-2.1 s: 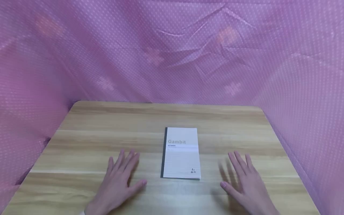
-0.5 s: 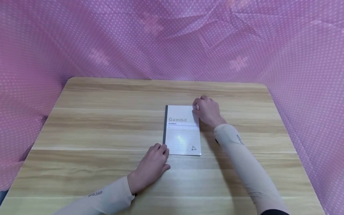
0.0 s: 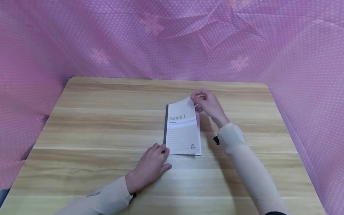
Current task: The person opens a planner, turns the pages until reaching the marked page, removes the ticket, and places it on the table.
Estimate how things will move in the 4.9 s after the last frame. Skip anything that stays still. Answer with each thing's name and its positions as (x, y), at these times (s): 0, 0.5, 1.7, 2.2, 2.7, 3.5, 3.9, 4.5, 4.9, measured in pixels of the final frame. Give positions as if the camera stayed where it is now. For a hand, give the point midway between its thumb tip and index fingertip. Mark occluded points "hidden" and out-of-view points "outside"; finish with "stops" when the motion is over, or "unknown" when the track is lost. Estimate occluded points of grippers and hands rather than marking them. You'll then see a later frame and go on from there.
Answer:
white Gambit notebook: (182, 129) (178, 131) (165, 127) (165, 131) stops
left hand: (168, 158) (164, 152) (138, 152) (138, 153) (138, 153) (138, 153) (138, 153) (137, 151) (140, 144)
right hand: (189, 97) (179, 106) (159, 142) (170, 129) (192, 112) (192, 109) (187, 103) (177, 103) (175, 105)

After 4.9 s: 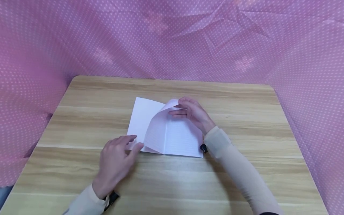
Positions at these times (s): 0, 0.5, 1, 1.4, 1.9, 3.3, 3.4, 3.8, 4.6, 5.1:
left hand: (139, 140) (136, 143) (127, 147) (129, 143) (131, 140) (132, 143) (132, 143) (133, 135) (136, 141) (128, 146)
right hand: (177, 103) (177, 105) (192, 109) (194, 111) (193, 110) (185, 98) (183, 98) (180, 100) (182, 104) (196, 109)

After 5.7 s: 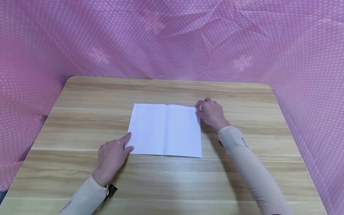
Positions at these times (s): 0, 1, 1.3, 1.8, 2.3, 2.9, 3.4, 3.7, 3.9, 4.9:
left hand: (129, 142) (129, 141) (129, 140) (128, 137) (148, 141) (127, 145) (130, 140) (132, 140) stops
right hand: (194, 111) (191, 101) (186, 96) (180, 100) (175, 102) (188, 108) (192, 110) (192, 110) (193, 109) (187, 99)

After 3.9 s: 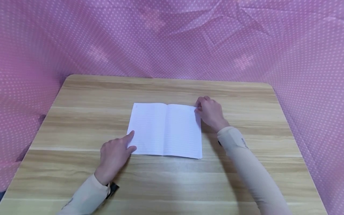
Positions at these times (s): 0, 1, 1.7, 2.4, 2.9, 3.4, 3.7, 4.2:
left hand: (132, 140) (133, 139) (138, 133) (127, 146) (128, 149) (133, 141) stops
right hand: (194, 109) (187, 99) (177, 101) (189, 107) (193, 110) (193, 109) (190, 106) (182, 100)

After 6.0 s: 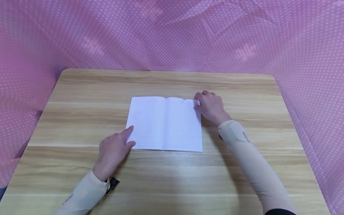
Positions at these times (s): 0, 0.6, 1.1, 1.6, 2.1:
left hand: (132, 135) (132, 136) (132, 131) (131, 139) (128, 142)
right hand: (193, 104) (188, 95) (175, 96) (171, 100) (182, 104)

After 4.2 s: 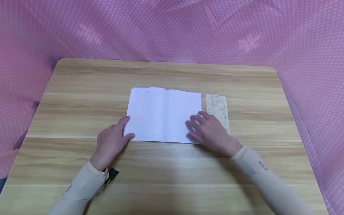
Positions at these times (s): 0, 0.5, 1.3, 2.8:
white Gambit notebook: (164, 115) (164, 115) (164, 118) (184, 117)
left hand: (130, 127) (131, 103) (140, 90) (194, 87)
right hand: (186, 127) (189, 137) (187, 140) (189, 130)

